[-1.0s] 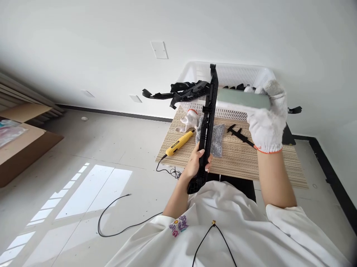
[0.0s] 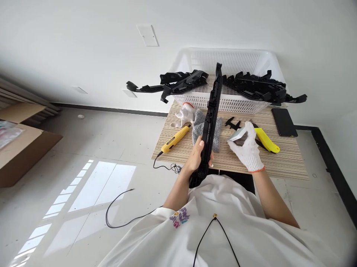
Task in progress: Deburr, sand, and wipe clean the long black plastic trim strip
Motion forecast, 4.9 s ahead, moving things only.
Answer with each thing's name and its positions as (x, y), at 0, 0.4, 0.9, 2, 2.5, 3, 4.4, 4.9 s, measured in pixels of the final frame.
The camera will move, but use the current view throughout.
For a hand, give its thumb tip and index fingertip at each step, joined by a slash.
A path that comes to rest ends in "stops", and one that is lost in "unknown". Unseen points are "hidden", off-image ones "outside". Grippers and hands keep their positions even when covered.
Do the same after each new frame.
long black plastic trim strip: (211, 122) (212, 126) (219, 117) (211, 113) (209, 113) (211, 110) (206, 99) (210, 99)
grey-green and white sanding block: (239, 136) (236, 132) (224, 128) (221, 122) (218, 131) (218, 128) (238, 123) (228, 136)
left hand: (204, 140)/(207, 145) (210, 160)/(210, 143) (214, 145)/(214, 142) (208, 151)/(208, 140) (210, 151)/(210, 142) (213, 144)/(213, 139) (212, 132)/(216, 131) (213, 134)/(218, 137)
right hand: (230, 142)/(244, 122) (227, 141)/(245, 120) (216, 140)/(231, 120) (210, 137)/(233, 119) (212, 135)/(231, 118) (211, 129)/(228, 113) (229, 140)/(244, 123) (241, 120)/(237, 133)

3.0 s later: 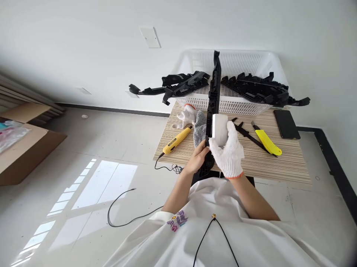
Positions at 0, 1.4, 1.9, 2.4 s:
long black plastic trim strip: (213, 110) (208, 99) (212, 99) (220, 99)
grey-green and white sanding block: (220, 128) (240, 123) (230, 137) hidden
left hand: (214, 144)/(215, 139) (213, 132)/(218, 131) (214, 134)/(220, 138) (217, 136)/(222, 138)
right hand: (213, 130)/(230, 114) (230, 140)/(246, 123) (243, 120)/(239, 134) unknown

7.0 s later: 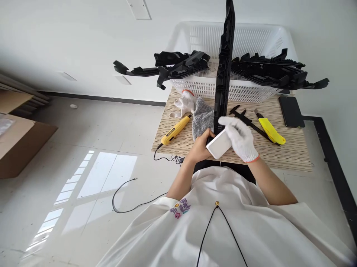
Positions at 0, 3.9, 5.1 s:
long black plastic trim strip: (224, 73) (229, 79) (228, 80)
grey-green and white sanding block: (220, 143) (235, 138) (230, 143)
right hand: (232, 119)/(224, 117) (244, 119)/(234, 122) (244, 140)/(247, 148)

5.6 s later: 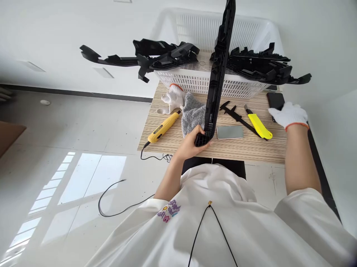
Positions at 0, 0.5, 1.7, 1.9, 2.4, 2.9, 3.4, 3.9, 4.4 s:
long black plastic trim strip: (218, 74) (220, 70) (220, 69) (218, 67) (217, 69) (217, 73) (221, 73) (224, 78) (231, 76)
grey-green and white sanding block: (230, 132) (230, 132) (227, 127) (213, 135) (213, 144) (243, 138) (240, 131) (227, 128) (234, 129)
left hand: (212, 142)/(202, 137) (212, 142)/(202, 137) (211, 143)/(202, 137) (213, 145)/(202, 137) (211, 144)/(202, 137) (213, 143)/(206, 137) (207, 137)/(199, 122) (206, 135)/(201, 124) (202, 137)/(199, 121)
right hand: (270, 108)/(288, 106) (268, 104)/(291, 104) (219, 139)/(215, 121) (218, 145)/(211, 128) (217, 154)/(209, 137) (241, 144)/(244, 132) (237, 139)/(247, 128) (228, 132)/(230, 121) (200, 119)/(200, 118)

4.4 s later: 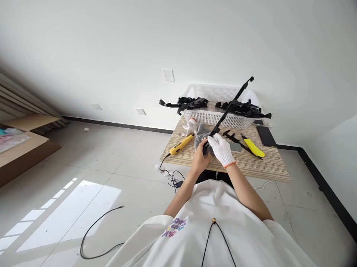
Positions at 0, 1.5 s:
long black plastic trim strip: (226, 113) (212, 113)
left hand: (209, 152)/(207, 139) (181, 147)/(179, 144)
right hand: (208, 137)/(208, 137) (204, 143)/(206, 140)

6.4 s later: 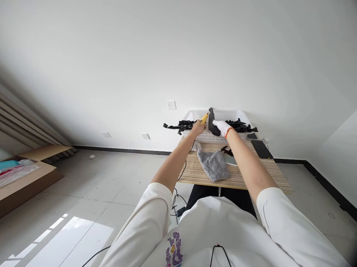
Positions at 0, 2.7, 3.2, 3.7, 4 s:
long black plastic trim strip: hidden (211, 121) (216, 118) (202, 125) (192, 131)
yellow corded rotary tool: (204, 119) (187, 123) (182, 161) (182, 155) (182, 155)
left hand: (205, 124)/(202, 122) (188, 137)/(178, 124) (178, 169)/(179, 160) (201, 153)/(207, 152) (197, 153)/(196, 154)

